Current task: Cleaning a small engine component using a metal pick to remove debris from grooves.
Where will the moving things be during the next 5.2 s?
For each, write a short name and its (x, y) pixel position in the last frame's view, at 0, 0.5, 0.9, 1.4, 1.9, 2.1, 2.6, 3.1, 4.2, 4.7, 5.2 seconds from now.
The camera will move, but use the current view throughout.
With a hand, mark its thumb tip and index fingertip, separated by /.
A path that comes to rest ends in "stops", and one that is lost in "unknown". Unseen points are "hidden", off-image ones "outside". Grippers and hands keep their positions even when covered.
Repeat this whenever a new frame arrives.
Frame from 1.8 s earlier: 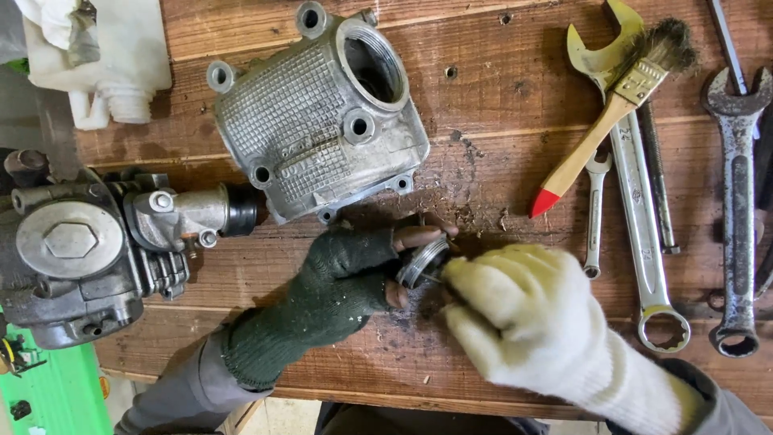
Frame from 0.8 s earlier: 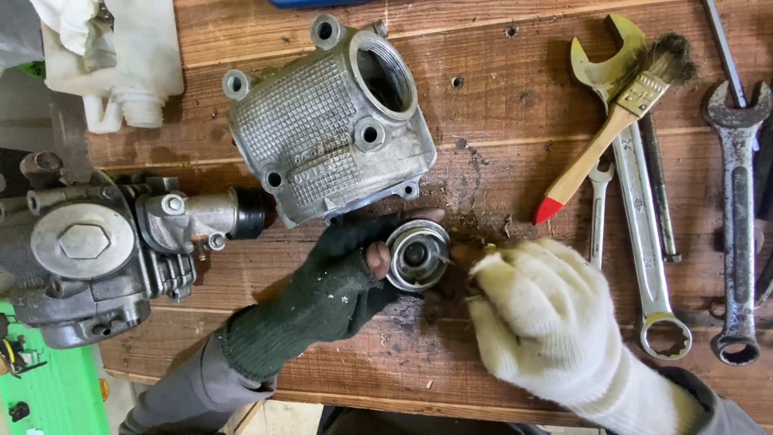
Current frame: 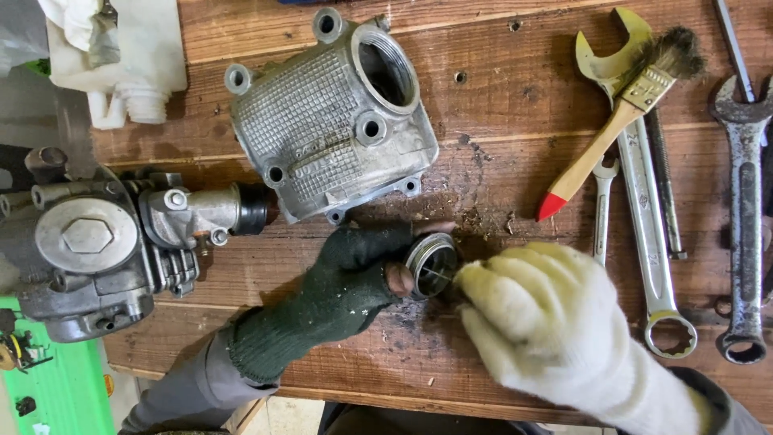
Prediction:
thin flat metal pick: (443, 277) (449, 276) (448, 278) (450, 265) (435, 277) (439, 279) (449, 266) (446, 266) (437, 278) (446, 274) (473, 255)
left hand: (418, 278)/(446, 226) (426, 286)/(450, 228) (426, 284)/(453, 231) (408, 256)/(449, 228) (404, 253)/(446, 228) (405, 252)/(446, 230) (409, 258)/(444, 236) (412, 256)/(449, 235) (409, 255)/(446, 249) (413, 258)/(448, 240) (406, 271)/(429, 179)
right hand: (473, 286)/(470, 283) (467, 297)/(472, 286) (464, 299)/(469, 290) (471, 283)/(477, 274) (450, 297)/(458, 280) (458, 287)/(461, 284) (468, 278)/(473, 280) (468, 275)/(471, 276) (448, 295)/(454, 279) (463, 285)/(463, 282) (496, 275)/(506, 277)

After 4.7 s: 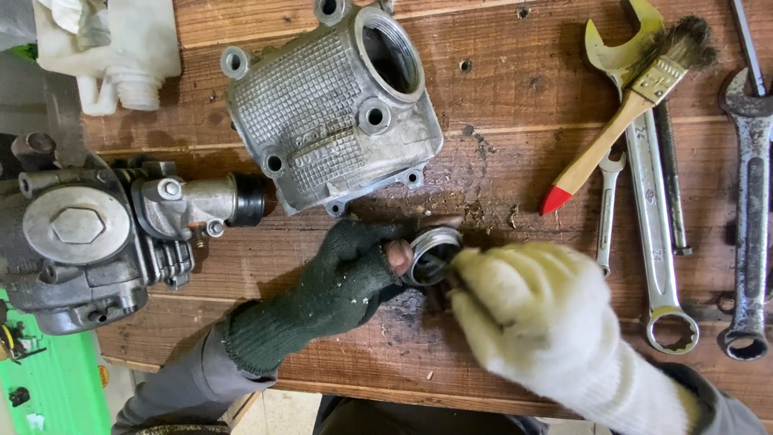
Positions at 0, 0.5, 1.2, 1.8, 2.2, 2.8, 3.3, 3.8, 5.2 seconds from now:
round threaded metal cap: (432, 256) (433, 245) (439, 257) (438, 271) (443, 268) (438, 261) (430, 262) (437, 269) (443, 262)
thin flat metal pick: (447, 267) (474, 248) (451, 263) (454, 280) (454, 272) (454, 260) (443, 269) (453, 279) hidden
left hand: (413, 251)/(449, 233) (406, 263)/(430, 170) (428, 282)/(455, 221) (434, 293)/(464, 239) (439, 287)/(469, 233) (414, 265)/(461, 216) (411, 254)/(443, 230) (421, 266)/(465, 233) (437, 279)/(459, 231)
right hand: (464, 278)/(464, 275) (498, 268)/(508, 270) (468, 276)/(474, 270) (473, 277)/(468, 269) (456, 282)/(470, 285) (498, 275)/(480, 252) (479, 283)/(461, 264) (484, 281)/(471, 275) (463, 289)/(469, 272)

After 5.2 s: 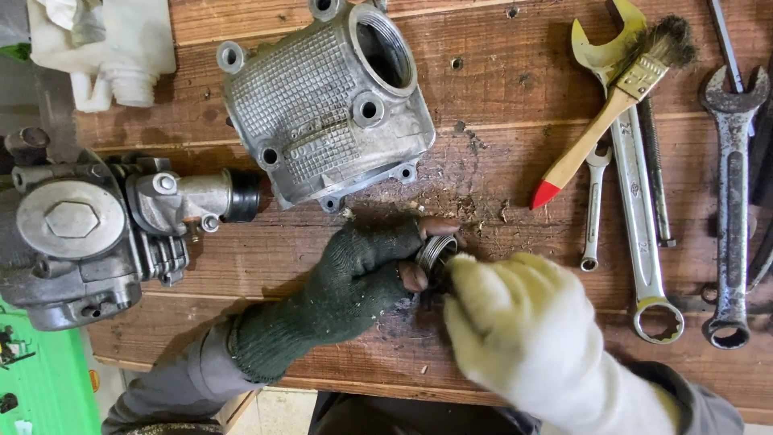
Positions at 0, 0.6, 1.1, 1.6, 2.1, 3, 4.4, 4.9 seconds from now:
round threaded metal cap: (437, 257) (434, 262) (442, 273) (425, 260) (426, 269) (437, 257) stops
thin flat metal pick: hidden (464, 259) (459, 276) (477, 253) (497, 224) (457, 260) stops
left hand: (432, 273)/(453, 227) (421, 267)/(450, 224) (445, 301)/(461, 242) (404, 275)/(430, 205) (388, 305)/(418, 239) (419, 281)/(443, 222) (415, 272)/(437, 218) (415, 272)/(443, 218)
right hand: (457, 283)/(462, 266) (486, 267)/(484, 254) (468, 294)/(475, 313) (508, 272)/(492, 246) (520, 246)/(514, 248) (469, 266)/(477, 270) stops

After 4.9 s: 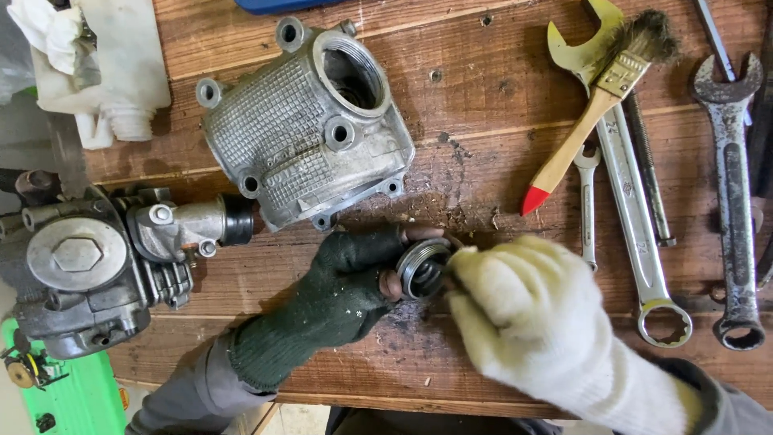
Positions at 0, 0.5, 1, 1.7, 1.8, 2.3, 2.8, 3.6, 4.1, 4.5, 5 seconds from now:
round threaded metal cap: (426, 267) (429, 276) (409, 260) (420, 260) (421, 264) (423, 277) (427, 279) (424, 280) (429, 278) (424, 279) (425, 273)
thin flat metal pick: (443, 268) (443, 283) (497, 230) (445, 263) (442, 263) (442, 276) (452, 271) (445, 279) hidden hidden hidden
left hand: (405, 287)/(433, 230) (413, 295)/(444, 241) (376, 278)/(417, 207) (402, 291)/(415, 226) (404, 289)/(414, 232) (415, 306)/(431, 247) (407, 293)/(439, 243) (408, 295)/(441, 240) (413, 281)/(447, 238) (412, 292)/(442, 244) (413, 288)/(438, 235)
right hand: (458, 275)/(464, 285) (460, 297)/(445, 292) (519, 249)/(519, 241) (456, 274)/(470, 266) (454, 275)/(461, 254) (444, 288)/(428, 257) (474, 290)/(465, 259) (466, 289)/(458, 274) (458, 294)/(441, 293) (464, 285)/(452, 283) (466, 291)/(447, 280)

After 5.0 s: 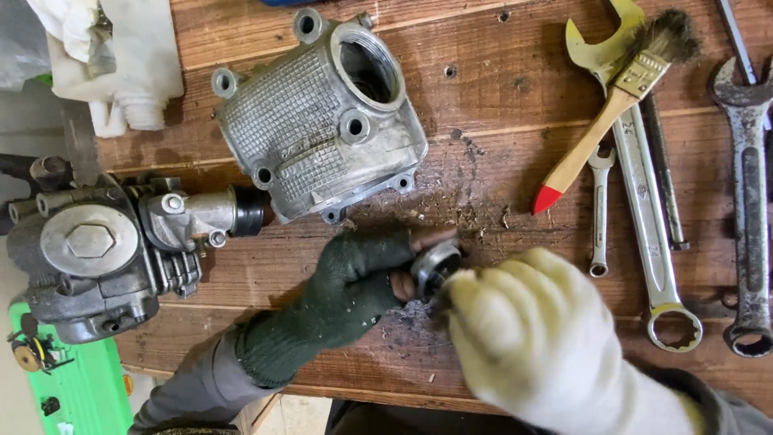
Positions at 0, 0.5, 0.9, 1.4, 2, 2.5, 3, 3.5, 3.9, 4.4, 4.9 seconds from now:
round threaded metal cap: (436, 268) (436, 255) (434, 261) (433, 262) (432, 258) (434, 258) (435, 246) (437, 244) (470, 288) hidden hidden
thin flat metal pick: hidden (458, 257) (456, 260) (451, 260) (448, 259) (448, 259) (472, 243) (469, 245) (656, 242) hidden hidden
left hand: (424, 284)/(450, 231) (416, 289)/(438, 214) (422, 288)/(441, 214) (425, 286)/(441, 228) (419, 281)/(441, 221) (419, 281)/(440, 223) (411, 265)/(437, 198) (414, 260)/(443, 198) (417, 348)/(477, 164) unknown
right hand: (477, 288)/(459, 276) (485, 279)/(482, 257) (473, 274)/(485, 261) (473, 273)/(478, 250) (470, 272)/(470, 257) (469, 274)/(472, 264) (494, 268)/(508, 239) (487, 270)/(490, 237) (712, 324)/outside unknown

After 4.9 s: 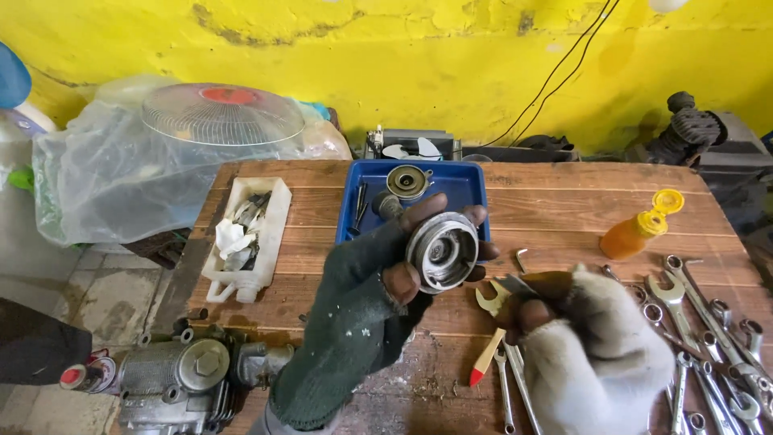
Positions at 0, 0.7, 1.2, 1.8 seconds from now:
round threaded metal cap: (442, 251) (426, 254) (438, 257) (443, 270)
thin flat metal pick: (517, 286) (464, 273) (463, 274) (459, 279)
left hand: (414, 281)/(434, 201) (402, 277)/(430, 207) (427, 289)/(437, 204) (436, 312)/(452, 227)
right hand: (539, 320)/(534, 285) (488, 293)/(482, 274) (487, 293)/(480, 262) (483, 310)/(500, 269)

